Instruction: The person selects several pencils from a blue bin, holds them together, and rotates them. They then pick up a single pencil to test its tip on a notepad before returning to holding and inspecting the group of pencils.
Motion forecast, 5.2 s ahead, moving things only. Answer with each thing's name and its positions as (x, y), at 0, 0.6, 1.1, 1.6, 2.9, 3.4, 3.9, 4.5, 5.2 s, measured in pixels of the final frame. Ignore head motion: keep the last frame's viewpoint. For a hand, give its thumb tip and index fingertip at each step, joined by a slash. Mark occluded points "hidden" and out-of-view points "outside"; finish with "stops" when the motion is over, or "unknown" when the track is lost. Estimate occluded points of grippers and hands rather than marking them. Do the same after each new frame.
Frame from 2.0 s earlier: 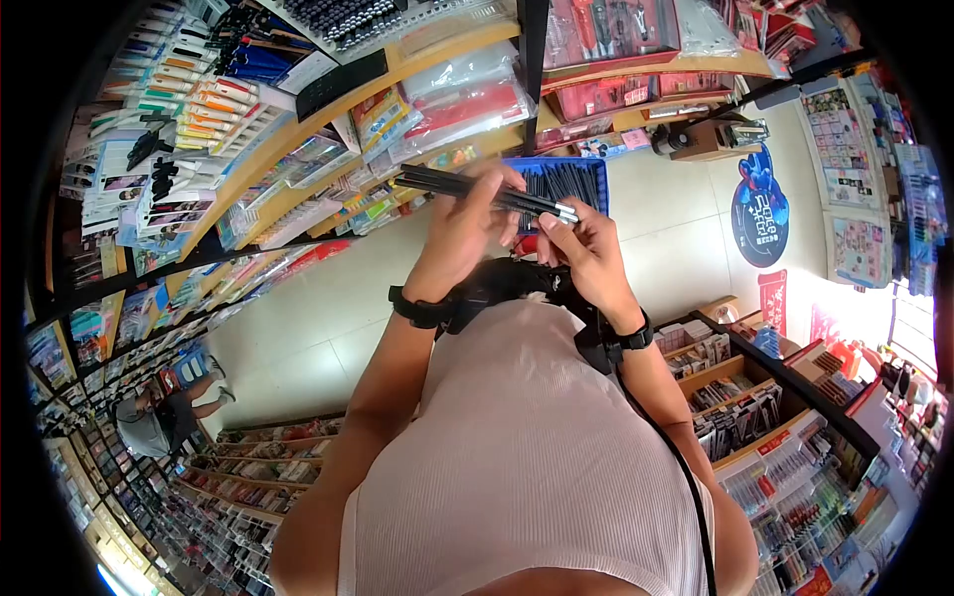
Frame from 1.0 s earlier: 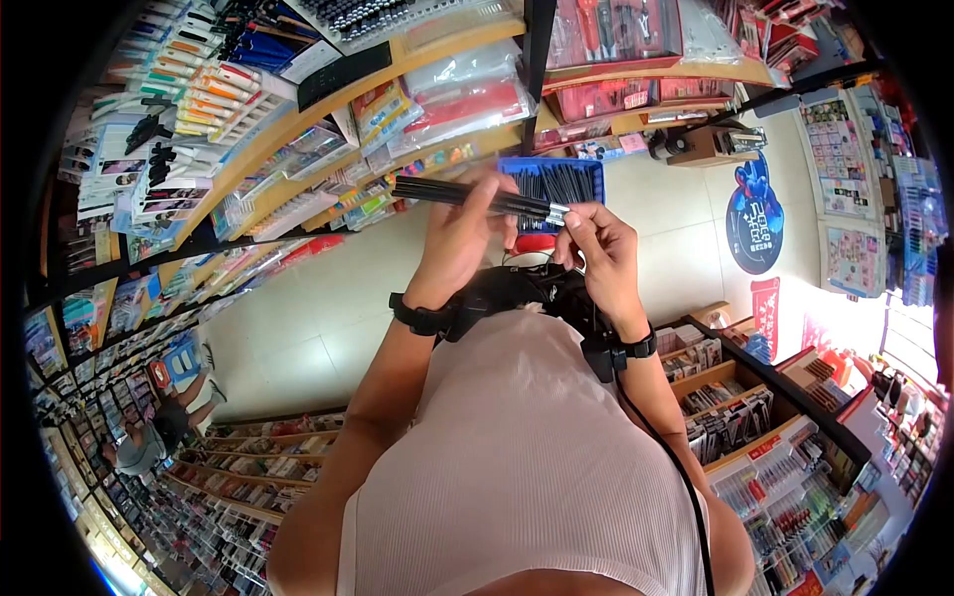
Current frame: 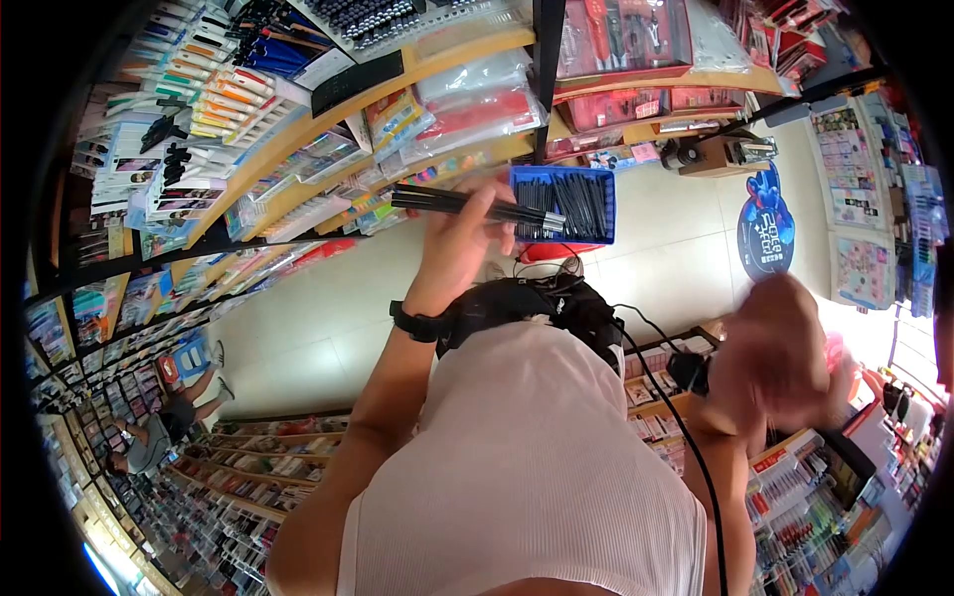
bunch of black pencils: (477, 209) (485, 212) (488, 216) (493, 223) (487, 229) (431, 249) (319, 310) (306, 322) (406, 251)
left hand: (484, 187)/(503, 195) (488, 191)/(507, 201) (496, 196)/(513, 206) (500, 202)/(519, 212) (503, 217)/(516, 219) (452, 245)/(463, 238) (333, 306)/(334, 296) (309, 314)/(308, 302) (417, 250)/(424, 231)
right hand: (723, 430)/(802, 309) outside/(806, 519) outside (560, 247)/(566, 198) (546, 253)/(543, 228) (491, 262)/(482, 237) (365, 312)/(342, 295) (337, 314)/(324, 296) (490, 261)/(480, 247)

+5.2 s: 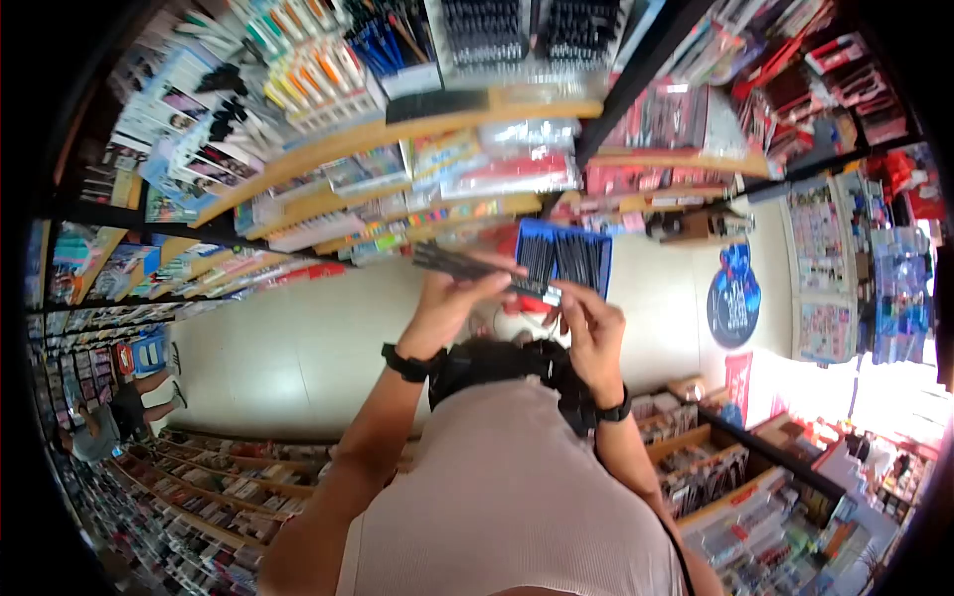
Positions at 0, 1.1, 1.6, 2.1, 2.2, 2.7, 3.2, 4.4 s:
bunch of black pencils: (486, 276) (407, 194) (328, 185) (326, 183) (330, 182) (336, 182) (345, 181) (434, 180)
black pencil: hidden (513, 156) (477, 93) (459, 70) (455, 68) (457, 66) hidden hidden
left hand: (500, 276)/(509, 260) (422, 193)/(433, 184) (343, 185)/(352, 178) (339, 182)/(349, 175) (342, 180)/(352, 172) (350, 177)/(357, 168) (358, 174)/(365, 166) (444, 177)/(458, 177)
right hand: (564, 296)/(553, 283) (565, 208)/(564, 194) (509, 149)/(513, 125) (470, 97)/(472, 80) (467, 88)/(469, 75) (464, 75)/(464, 68) (464, 97)/(463, 88) (483, 218)/(481, 204)

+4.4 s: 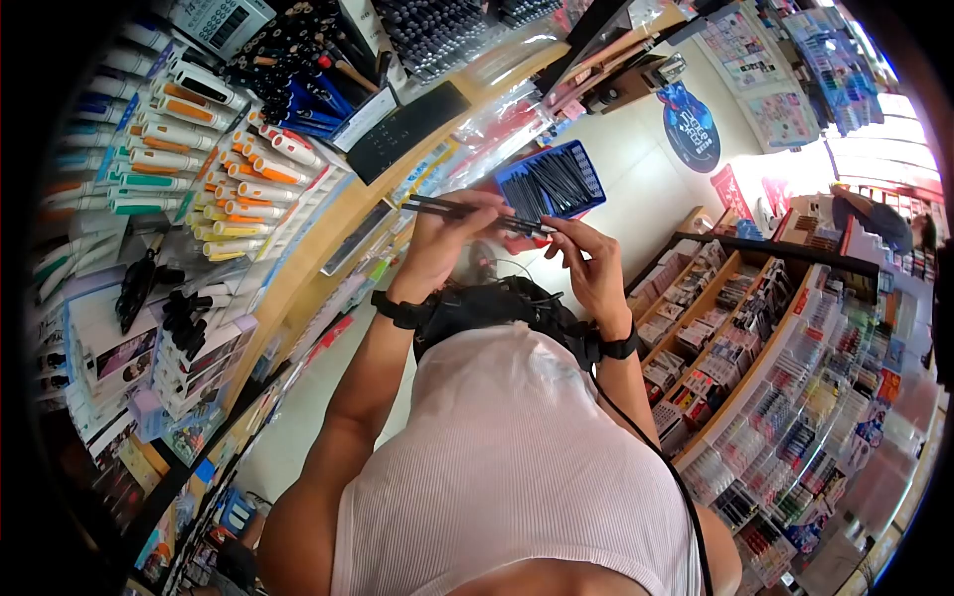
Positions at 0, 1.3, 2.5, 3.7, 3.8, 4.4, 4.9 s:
black pencil: hidden (420, 229) (410, 254) (528, 154) (529, 146) (490, 96) (458, 71)
left hand: (489, 209)/(499, 198) (433, 211)/(435, 195) (417, 235)/(420, 219) (489, 201)/(497, 187) (479, 204)/(488, 191) (419, 228)/(424, 213) (366, 272)/(365, 255)
right hand: (555, 229)/(542, 215) (525, 111)/(527, 97) (502, 125)/(491, 106) (579, 203)/(577, 189) (575, 190)/(573, 176) (526, 137)/(528, 122) (462, 81)/(471, 73)

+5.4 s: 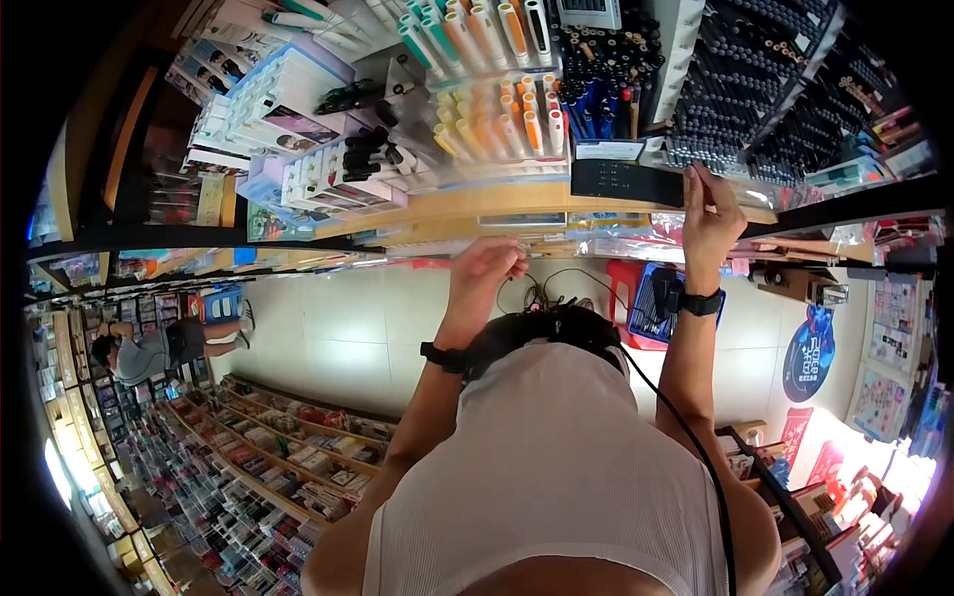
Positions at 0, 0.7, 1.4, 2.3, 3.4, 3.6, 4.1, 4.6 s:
left hand: (509, 252)/(517, 240) (533, 250)/(544, 241) (506, 245)/(516, 235) (508, 248)/(520, 239) (610, 317)/(619, 314) (634, 341)/(641, 337) (661, 366)/(663, 362) (636, 356)/(635, 354)
right hand: (694, 168)/(697, 159) (683, 198)/(693, 172) (683, 175)/(696, 162) (690, 207)/(712, 188) (700, 438)/(707, 438) (712, 445)/(718, 443) (692, 453)/(698, 449) (653, 412)/(656, 409)

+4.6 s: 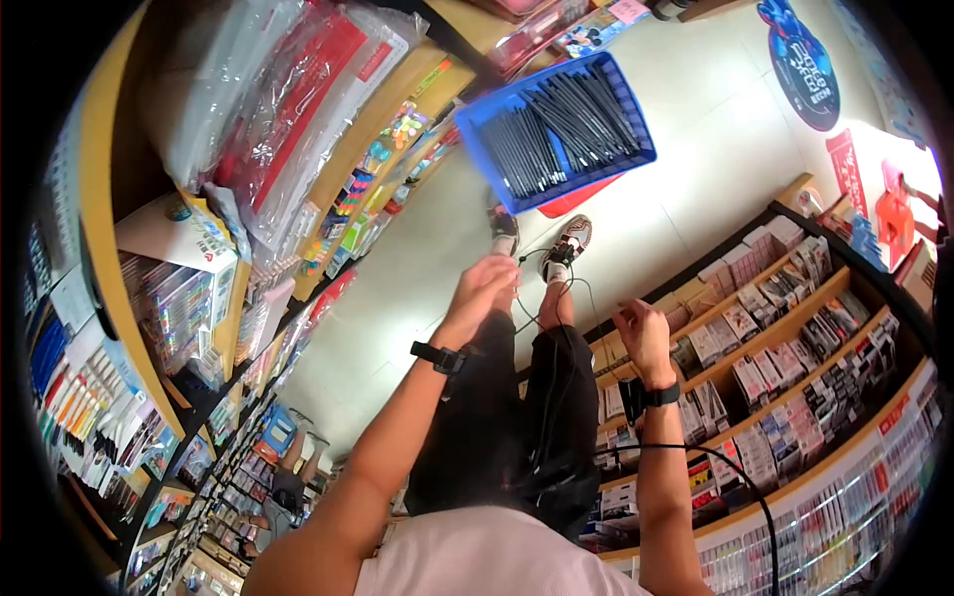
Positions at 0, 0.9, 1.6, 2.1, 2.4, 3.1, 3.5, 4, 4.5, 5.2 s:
black pencil with silver end: hidden hidden hidden hidden hidden (474, 194) (466, 192) (455, 192) (456, 201) (379, 545)
black pencil: hidden hidden hidden hidden hidden hidden hidden hidden (567, 200) (654, 353)
left hand: (511, 268)/(515, 260) (505, 192)/(505, 179) (503, 191)/(506, 179) (502, 189)/(504, 179) (497, 191)/(499, 184) (471, 176)/(486, 179) (468, 182)/(482, 185) (457, 182)/(472, 184) (459, 187)/(473, 188) (276, 514)/(362, 544)
right hand: (617, 313)/(623, 302) (504, 178)/(509, 176) (503, 177)/(504, 177) (504, 176)/(507, 175) (502, 180)/(505, 182) (522, 192)/(522, 189) (550, 152)/(563, 151) (548, 154)/(565, 156) (559, 182)/(566, 184) (659, 371)/(660, 366)

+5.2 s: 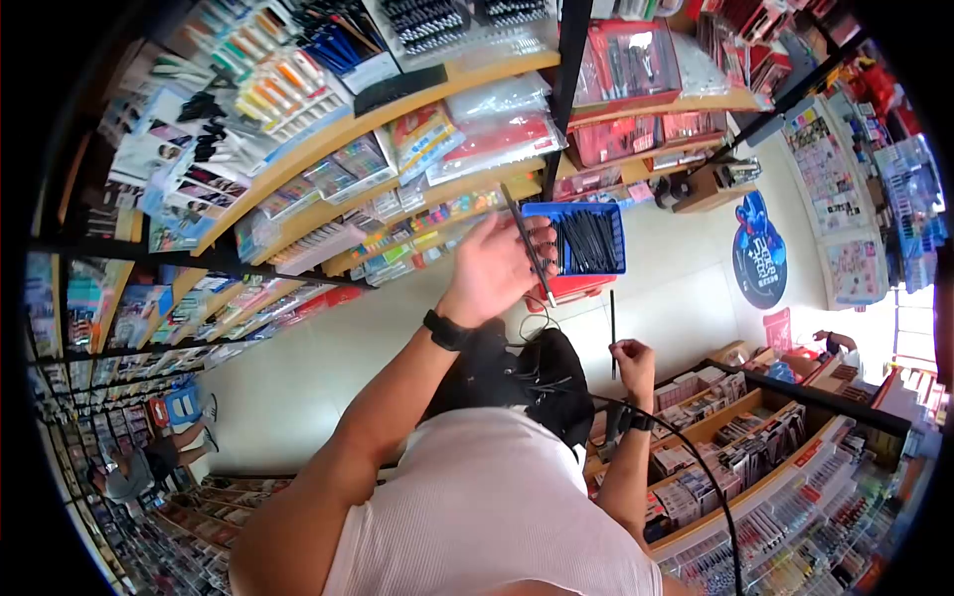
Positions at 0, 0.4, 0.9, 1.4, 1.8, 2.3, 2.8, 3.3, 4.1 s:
black pencil with silver end: (528, 244) (532, 223) (538, 233) (599, 313) (588, 293) (562, 232) (581, 276) (570, 294) (588, 285)
black pencil: (613, 332) (643, 338) (719, 345) (605, 287) (595, 329) (600, 322) (624, 323) (588, 331) (590, 306)
left hand: (490, 205)/(546, 217) (467, 164)/(549, 189) (484, 162)/(578, 187) (570, 219)/(647, 263) (617, 258)/(576, 278) (577, 181)/(541, 217) (565, 204)/(613, 236) (577, 220)/(544, 249) (587, 214)/(593, 261)
right hand: (615, 343)/(615, 345) (640, 349)/(640, 353) (708, 362)/(708, 362) (608, 362)/(619, 358) (595, 352)/(599, 361) (627, 356)/(619, 370) (635, 362)/(629, 375) (598, 360)/(601, 372) (602, 354)/(606, 368)

